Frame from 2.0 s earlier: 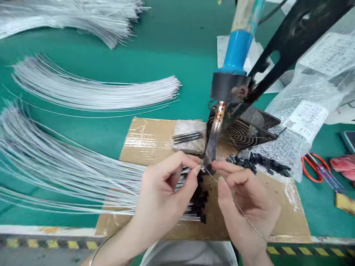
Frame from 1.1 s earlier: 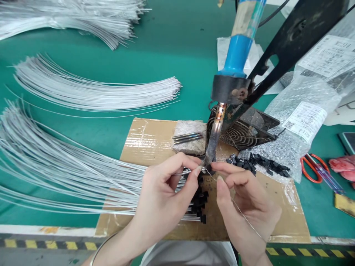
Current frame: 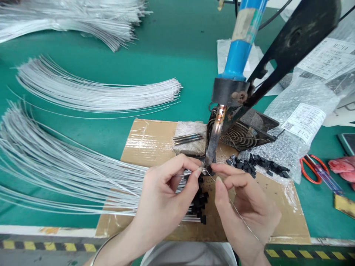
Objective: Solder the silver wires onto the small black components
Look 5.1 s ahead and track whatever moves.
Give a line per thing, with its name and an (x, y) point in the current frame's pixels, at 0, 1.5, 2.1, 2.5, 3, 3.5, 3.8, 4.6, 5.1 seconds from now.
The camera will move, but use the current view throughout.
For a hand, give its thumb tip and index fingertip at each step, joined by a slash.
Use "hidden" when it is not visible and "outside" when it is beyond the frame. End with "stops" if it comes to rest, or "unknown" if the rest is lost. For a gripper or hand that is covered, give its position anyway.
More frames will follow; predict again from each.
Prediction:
thin solder wire: (237, 211) (236, 212) (236, 213) (236, 213) (237, 213) (237, 213) (241, 209) (266, 213) (285, 224)
pair of silver wires: (89, 118) (89, 118) (89, 118) (89, 118) (89, 118) (89, 118) (89, 118) (89, 118) (84, 136)
small black component: (204, 171) (205, 171) (205, 172) (206, 171) (206, 171) (205, 171) (191, 165) hidden hidden
left hand: (160, 169)/(166, 178) (162, 170)/(166, 179) (162, 171)/(166, 181) (162, 170)/(168, 180) (162, 169)/(167, 180) (164, 167)/(167, 177) (147, 173)/(155, 176) (122, 108)/(125, 108) (111, 109)/(112, 110)
right hand: (182, 181)/(186, 193) (183, 179)/(183, 189) (181, 182)/(183, 189) (181, 180)/(182, 187) (182, 181)/(182, 189) (181, 178)/(182, 188) (204, 171)/(206, 183) (216, 184)/(218, 190) (235, 190)/(234, 191)

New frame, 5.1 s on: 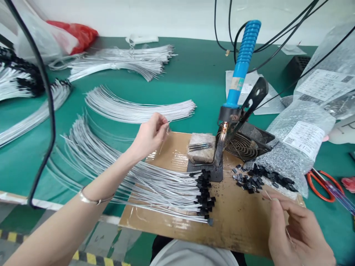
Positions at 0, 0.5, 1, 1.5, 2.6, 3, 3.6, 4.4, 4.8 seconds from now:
thin solder wire: (288, 233) (267, 230) (247, 228) (228, 226) (230, 201) (232, 201) (234, 201) stops
pair of silver wires: (119, 139) (124, 177) (126, 180) (127, 172) (127, 159) stops
left hand: (134, 122)/(135, 123) (144, 193)/(152, 197) (161, 202)/(163, 214) (170, 198)/(170, 208) (171, 181)/(172, 194) (171, 184)/(171, 196) (171, 184)/(171, 196) (170, 183)/(172, 194) (169, 181)/(171, 189)
right hand: (238, 197)/(238, 200) (183, 229)/(185, 195) (200, 216)/(186, 204) (179, 198)/(179, 210) (182, 184)/(176, 185) (181, 184)/(178, 191) (183, 184)/(178, 189) (183, 183)/(178, 187) (182, 183)/(177, 183)

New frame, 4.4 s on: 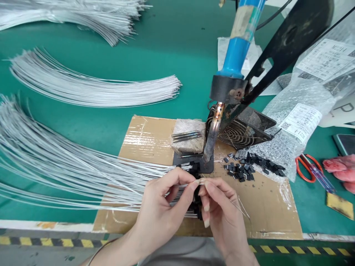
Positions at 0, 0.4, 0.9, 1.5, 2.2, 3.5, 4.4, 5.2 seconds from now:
thin solder wire: (232, 202) (231, 201) (230, 201) (233, 197) (233, 199) (274, 207) (246, 204) (237, 204)
small black component: hidden hidden hidden hidden hidden (239, 176) (197, 178) (201, 181)
left hand: (159, 179)/(161, 190) (157, 177)/(160, 184) (159, 179)/(161, 188) (158, 181)/(160, 191) (157, 180)/(161, 188) (153, 173)/(156, 179) (155, 177)/(157, 182) (162, 178)/(167, 187)
right hand: (173, 180)/(168, 185) (172, 180)/(166, 179) (171, 182)/(167, 185) (172, 180)/(169, 186) (174, 180)/(168, 184) (212, 174)/(212, 173) (180, 172)/(180, 175) (172, 173)/(169, 175)

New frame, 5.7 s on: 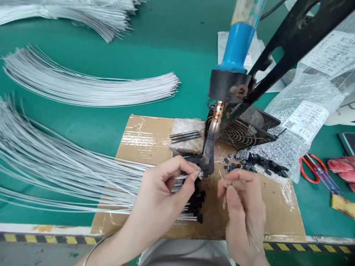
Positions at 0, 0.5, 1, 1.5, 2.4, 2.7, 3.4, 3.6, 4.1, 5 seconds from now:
thin solder wire: (240, 214) (237, 207) (239, 207) (240, 208) (237, 208) (237, 209) (237, 210) (237, 210) (237, 211) (233, 214)
left hand: (161, 171)/(164, 179) (162, 166)/(165, 173) (163, 165)/(167, 172) (162, 164)/(167, 171) (160, 165)/(165, 173) stops
right hand: (198, 181)/(191, 181) (184, 176)/(189, 192) (184, 177)/(192, 193) (184, 176)/(191, 193) (181, 177)/(187, 193) (182, 177)/(187, 193) (180, 180)/(185, 194) (181, 178)/(185, 192) (182, 177)/(185, 191) (177, 182)/(180, 190)

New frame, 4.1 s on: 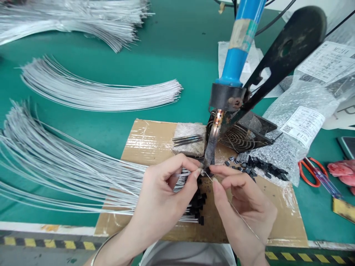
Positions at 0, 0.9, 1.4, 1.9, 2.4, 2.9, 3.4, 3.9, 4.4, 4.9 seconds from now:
thin solder wire: (235, 211) (231, 214) (231, 214) (231, 214) (231, 214) (231, 214) (273, 209) (291, 208) (290, 209) (267, 246)
pair of silver wires: (104, 166) (103, 166) (103, 167) (102, 168) (102, 168) (102, 168) (93, 168) hidden hidden hidden
pair of silver wires: hidden hidden hidden hidden hidden hidden hidden (109, 106) (93, 103) (109, 155)
small black component: (203, 173) (203, 173) (203, 173) (203, 174) (204, 174) (203, 173) (182, 167) hidden hidden hidden
left hand: (162, 169)/(167, 177) (162, 169)/(166, 177) (162, 169)/(166, 178) (162, 170)/(167, 179) (162, 170)/(168, 179) (162, 169)/(167, 178) (139, 177)/(148, 179) (117, 105)/(118, 103) (103, 89)/(102, 94) (136, 190)/(120, 199)
right hand: (183, 179)/(185, 192) (178, 184)/(181, 191) (176, 183)/(181, 190) (176, 184)/(179, 189) (177, 184)/(179, 187) (177, 185)/(178, 188) (217, 172)/(221, 181) (243, 171)/(244, 182) (229, 172)/(242, 178) (194, 195)/(185, 210)

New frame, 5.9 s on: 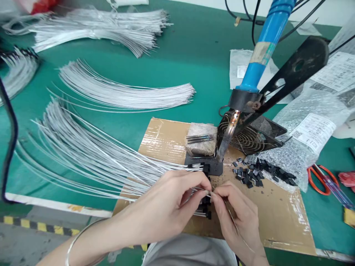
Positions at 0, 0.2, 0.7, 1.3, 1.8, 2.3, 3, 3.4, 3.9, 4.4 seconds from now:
thin solder wire: (233, 220) (233, 220) (249, 223) (241, 209) stops
pair of silver wires: (125, 164) (123, 161) (119, 161) stops
left hand: (169, 191)/(174, 200) (170, 187)/(170, 195) (169, 180)/(168, 190) (168, 178)/(169, 191) (167, 182)/(168, 195) (168, 179)/(167, 191) (168, 179)/(169, 190) (172, 179)/(170, 190) (169, 177)/(170, 187) (169, 178)/(172, 187)
right hand: (179, 193)/(178, 202) (179, 189)/(176, 201) (190, 180)/(177, 183) (181, 184)/(175, 186) (181, 184)/(177, 189) (182, 183)/(177, 188) (182, 181)/(178, 187) (183, 183)/(178, 183) stops

